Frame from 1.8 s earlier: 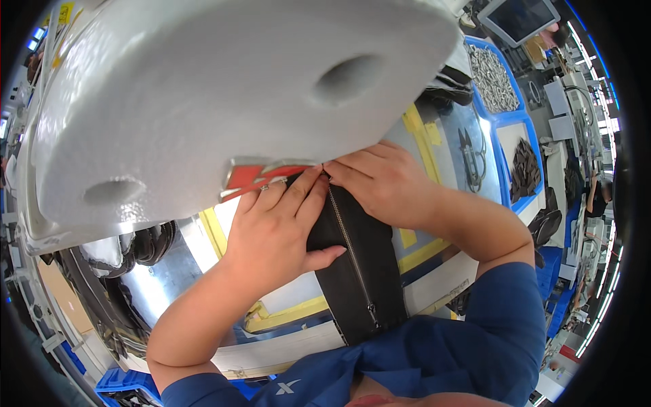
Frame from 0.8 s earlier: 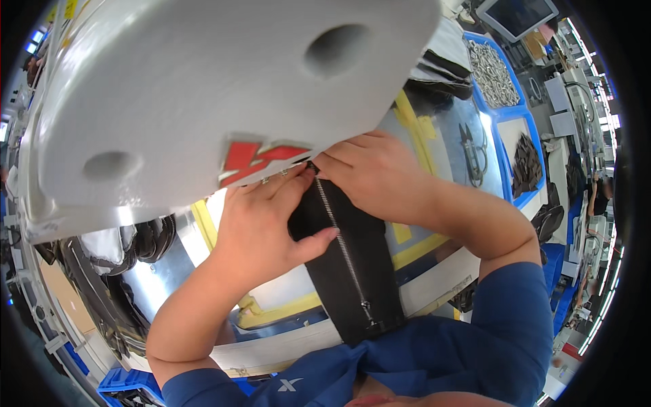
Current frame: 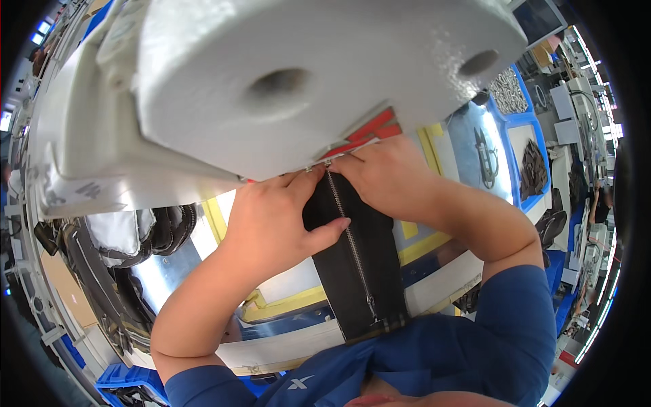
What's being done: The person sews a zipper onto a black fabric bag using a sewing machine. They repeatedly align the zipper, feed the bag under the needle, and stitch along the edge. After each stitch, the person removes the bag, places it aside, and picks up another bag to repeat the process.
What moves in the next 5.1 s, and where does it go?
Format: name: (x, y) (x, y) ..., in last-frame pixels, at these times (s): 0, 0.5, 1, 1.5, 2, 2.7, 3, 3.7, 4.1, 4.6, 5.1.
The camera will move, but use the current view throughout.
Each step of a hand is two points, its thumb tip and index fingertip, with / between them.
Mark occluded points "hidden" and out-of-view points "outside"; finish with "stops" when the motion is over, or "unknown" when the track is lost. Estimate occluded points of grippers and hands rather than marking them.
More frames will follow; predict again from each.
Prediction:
long black zippered fabric panel with plaid backing: (354, 247) (348, 249) (347, 254) (345, 257) (346, 255) (346, 255) (355, 248) (350, 246) (365, 296) stops
small black pouch with white lining: (120, 234) (120, 234) (120, 234) (120, 234) (120, 234) (120, 234) (120, 234) (111, 270) (349, 253) stops
left hand: (335, 223)/(317, 170) (338, 225)/(318, 166) (339, 232)/(311, 166) (346, 251)/(310, 171) (341, 244)/(311, 161) (342, 243)/(309, 161) (334, 235)/(298, 165) (128, 304)/(138, 315) (324, 225)/(308, 187) (305, 220)/(303, 211) (304, 213)/(301, 208)
right hand: (349, 176)/(342, 167) (348, 188)/(335, 159) (332, 212)/(333, 161) (329, 224)/(331, 157) (329, 225)/(333, 156) (329, 224)/(331, 156) (332, 221)/(333, 150) (333, 243)/(327, 174) (352, 218)/(332, 191) (350, 211)/(347, 205) (344, 209)/(347, 200)

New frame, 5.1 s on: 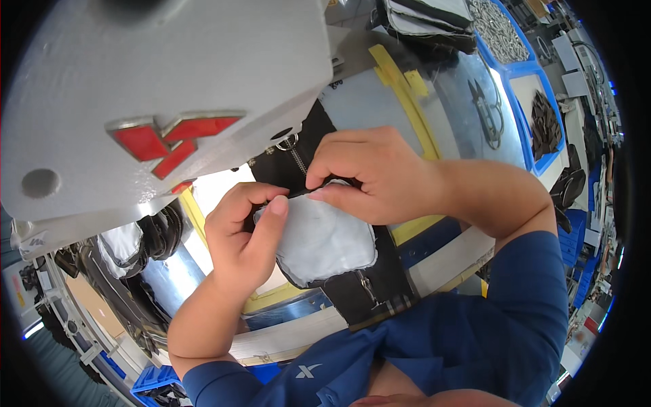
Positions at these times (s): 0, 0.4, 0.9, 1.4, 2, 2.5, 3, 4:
long black zippered fabric panel with plaid backing: (362, 281) (362, 281) (362, 281) (349, 258) (341, 255) (341, 256) (344, 252) (350, 246)
small black pouch with white lining: (325, 238) (327, 237) (328, 239) (307, 202) (304, 197) (295, 195) (304, 191) (312, 182)
left hand: (279, 202)/(277, 196) (288, 206)/(282, 199) (291, 206)/(284, 200) (257, 161)/(249, 160) (243, 155)/(232, 141) (241, 151)/(227, 136) (245, 148)/(234, 131) (258, 151)/(246, 136)
right hand: (319, 193)/(318, 184) (317, 198)/(313, 186) (316, 192)/(312, 187) (298, 137)/(306, 129) (295, 123)/(307, 119) (297, 120)/(303, 117) (302, 115)/(312, 112) (310, 108)/(319, 106)

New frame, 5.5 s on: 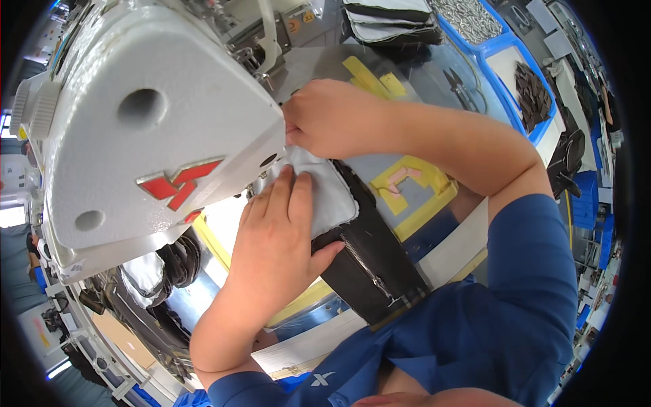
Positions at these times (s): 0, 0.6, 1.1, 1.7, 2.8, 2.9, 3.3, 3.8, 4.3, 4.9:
long black zippered fabric panel with plaid backing: (353, 251) (351, 254) (351, 254) (350, 252) (368, 235) (372, 234) (303, 319) (480, 339) (261, 313) (243, 272)
small black pouch with white lining: (317, 195) (317, 196) (318, 196) (319, 191) (325, 171) (328, 172) (143, 335) outside (412, 337) (394, 331)
left hand: (330, 246)/(304, 174) (330, 247)/(301, 171) (330, 247)/(301, 173) (330, 249)/(303, 175) (340, 231)/(332, 209) (329, 225)/(316, 213) (106, 369)/(105, 366) (423, 355)/(421, 330) outside (181, 395)/(110, 344)
right hand: (289, 139)/(306, 131) (301, 137)/(314, 132) (299, 133)/(305, 128) (301, 128)/(304, 122) (338, 135)/(345, 126) (364, 152)/(364, 132) (408, 289)/(405, 268) (537, 308)/(477, 320) (410, 333)/(378, 311) (395, 322)/(370, 302)

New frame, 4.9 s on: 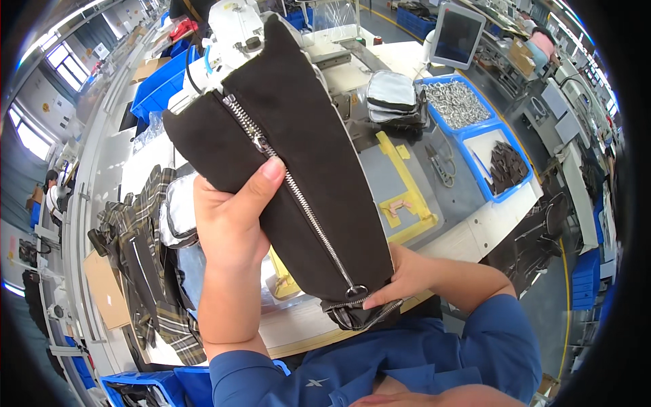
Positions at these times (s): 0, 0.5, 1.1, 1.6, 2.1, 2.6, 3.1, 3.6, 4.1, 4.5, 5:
long black zippered fabric panel with plaid backing: (290, 183) (317, 204) (336, 232) (358, 205) (346, 209) (340, 210) (333, 214) (328, 212) (316, 230) (322, 233) (321, 232)
small black pouch with white lining: (360, 312) (359, 307) (365, 301) (374, 292) (378, 289) (377, 287) (376, 287) (372, 281) (373, 285) (372, 293) (374, 293)
left hand: (272, 165)/(270, 138) (310, 187)/(308, 169) (333, 221)/(319, 185) (337, 248)/(336, 224) (333, 244)/(319, 232) (328, 265)/(344, 256) (320, 260)/(341, 262) (317, 251)/(327, 248) (330, 265)/(341, 272) (336, 271)/(348, 281) (340, 274)/(350, 280)
right hand: (361, 301)/(345, 283) (363, 290)/(353, 265) (333, 197)/(326, 187) (368, 243)/(355, 216) (347, 237)/(335, 198) (346, 247)/(329, 214) (337, 240)/(323, 208) (356, 230)/(331, 175) (357, 234)/(354, 229) (353, 241)/(358, 239) (347, 236)/(357, 238)

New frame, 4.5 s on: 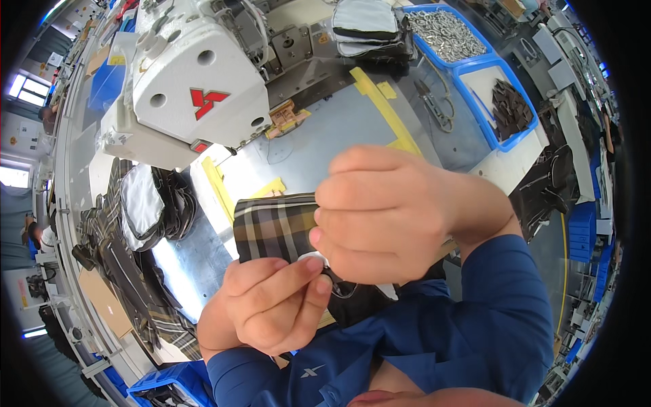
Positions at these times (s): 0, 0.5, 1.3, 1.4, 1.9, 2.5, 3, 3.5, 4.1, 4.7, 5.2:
long black zippered fabric panel with plaid backing: (283, 226) (281, 225) (285, 207) (285, 208) (278, 230) (273, 221) (271, 222) (280, 218) (287, 209) (312, 241) (319, 241)
small black pouch with white lining: (358, 302) (361, 302) (353, 290) (354, 291) (350, 295) (339, 304) (338, 305) (343, 305) (344, 300) (345, 295) (351, 294)
left hand: (311, 270)/(326, 286) (317, 273)/(329, 286) (298, 256)/(295, 259) (298, 258)/(296, 260) (277, 290)/(235, 261) (280, 279)/(276, 257) (276, 270)/(274, 260) (286, 265)/(284, 267) (288, 276)/(285, 242) (299, 223)/(287, 207) (314, 211)/(310, 195)
right hand: (327, 233)/(332, 232) (317, 227)/(331, 229) (323, 237)/(320, 225) (323, 237)/(323, 223) (329, 255)/(322, 240) (330, 265)/(322, 253) (329, 265)/(321, 253) (330, 270)/(321, 259) (322, 255)/(315, 246) (312, 218)/(305, 200) (318, 209)/(317, 200)

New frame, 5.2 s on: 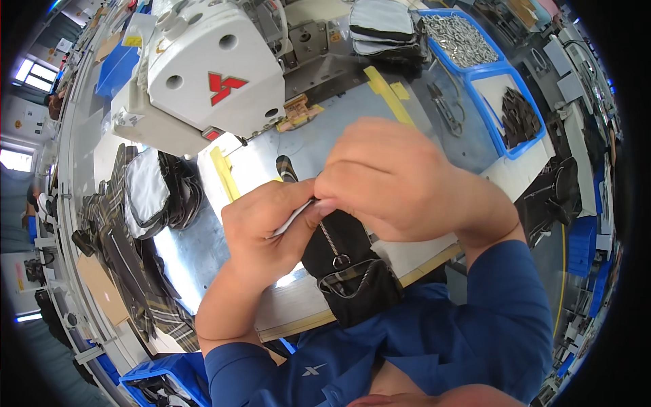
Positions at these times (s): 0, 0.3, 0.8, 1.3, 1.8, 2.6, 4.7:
long black zippered fabric panel with plaid backing: (330, 236) (328, 229) (339, 203) (344, 203) (344, 205) (345, 205) (345, 195)
small black pouch with white lining: (359, 291) (363, 303) (378, 300) (382, 291) (373, 276) (374, 267) (367, 275)
left hand: (325, 205)/(322, 189) (319, 180)/(311, 168) (318, 157)/(296, 138) (333, 193)/(305, 139) (335, 201)/(310, 140) (336, 201)/(311, 141) (340, 201)/(330, 162)
right hand: (330, 203)/(331, 194) (321, 182)/(319, 159) (321, 134)/(333, 135) (320, 132)/(335, 127) (329, 170)/(321, 135) (328, 189)/(318, 146) (322, 131)/(315, 124)

